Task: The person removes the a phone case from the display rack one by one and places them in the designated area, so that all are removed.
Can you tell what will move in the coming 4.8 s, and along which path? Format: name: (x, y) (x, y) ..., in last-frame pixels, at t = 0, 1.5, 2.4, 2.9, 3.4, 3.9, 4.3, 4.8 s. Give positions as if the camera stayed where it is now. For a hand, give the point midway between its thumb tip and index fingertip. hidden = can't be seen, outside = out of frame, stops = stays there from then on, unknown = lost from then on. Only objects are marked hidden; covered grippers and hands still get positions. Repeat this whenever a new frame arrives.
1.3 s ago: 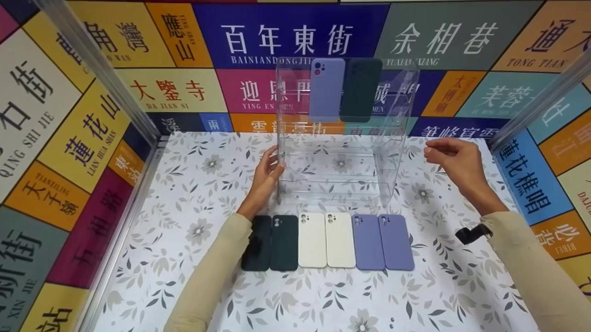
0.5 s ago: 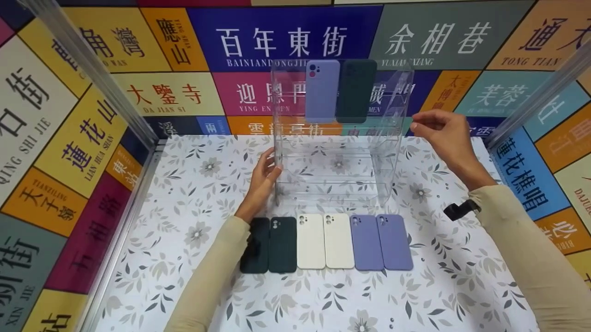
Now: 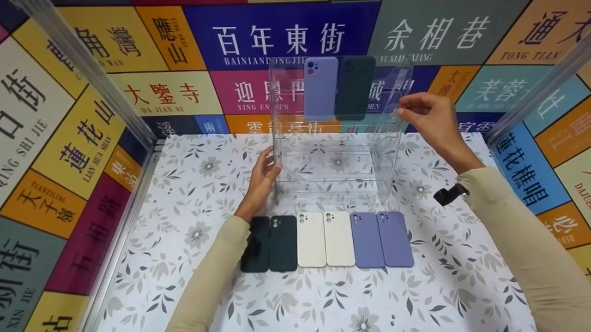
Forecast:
dark green phone case: (355, 88) (355, 87) (360, 83) (367, 103) (375, 123) (382, 137) (389, 147) (396, 161)
right hand: (402, 103) (375, 63) (385, 61) (392, 79) (397, 101) (406, 113) (412, 124) (418, 137)

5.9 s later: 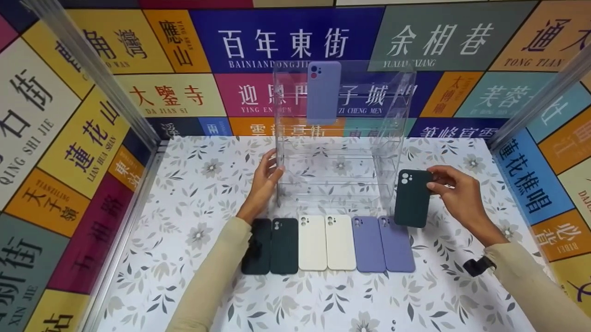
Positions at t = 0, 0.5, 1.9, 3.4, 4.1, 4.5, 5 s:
dark green phone case: (413, 198) (421, 209) (428, 243) stops
right hand: (432, 172) (440, 183) (440, 214) (435, 202) (428, 169) (424, 150) (412, 127)

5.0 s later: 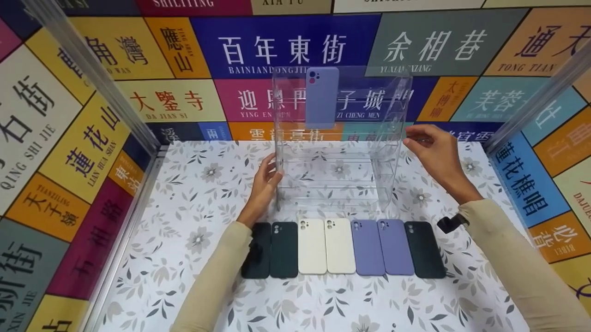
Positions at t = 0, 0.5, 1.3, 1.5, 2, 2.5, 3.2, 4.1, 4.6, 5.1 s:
right hand: (409, 131) (391, 115) (372, 100) (371, 98) (363, 92) (352, 88) (345, 76) (339, 75) (340, 79) (351, 79)

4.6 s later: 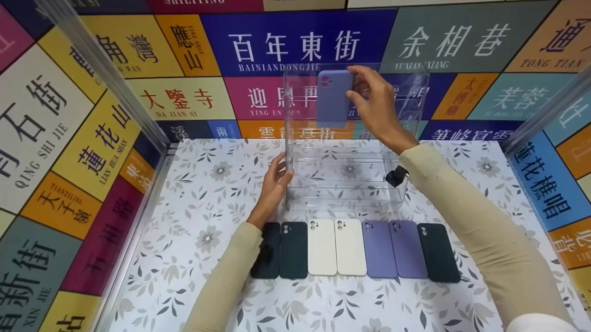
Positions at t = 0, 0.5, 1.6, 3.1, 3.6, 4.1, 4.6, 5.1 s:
purple phone case: (333, 98) (343, 93) (372, 115) (390, 159) (391, 173) (394, 185) (403, 198) (413, 211)
right hand: (353, 77) (365, 77) (397, 98) (414, 141) (413, 152) (416, 164) (423, 177) (434, 189)

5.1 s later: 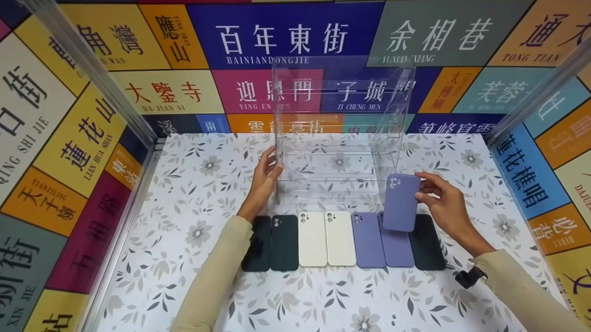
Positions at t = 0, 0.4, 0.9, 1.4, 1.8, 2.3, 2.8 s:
purple phone case: (401, 202) (409, 211) (423, 225) (440, 235) (454, 237) stops
right hand: (421, 180) (427, 188) (437, 198) (452, 206) (464, 210) (465, 212) (463, 216)

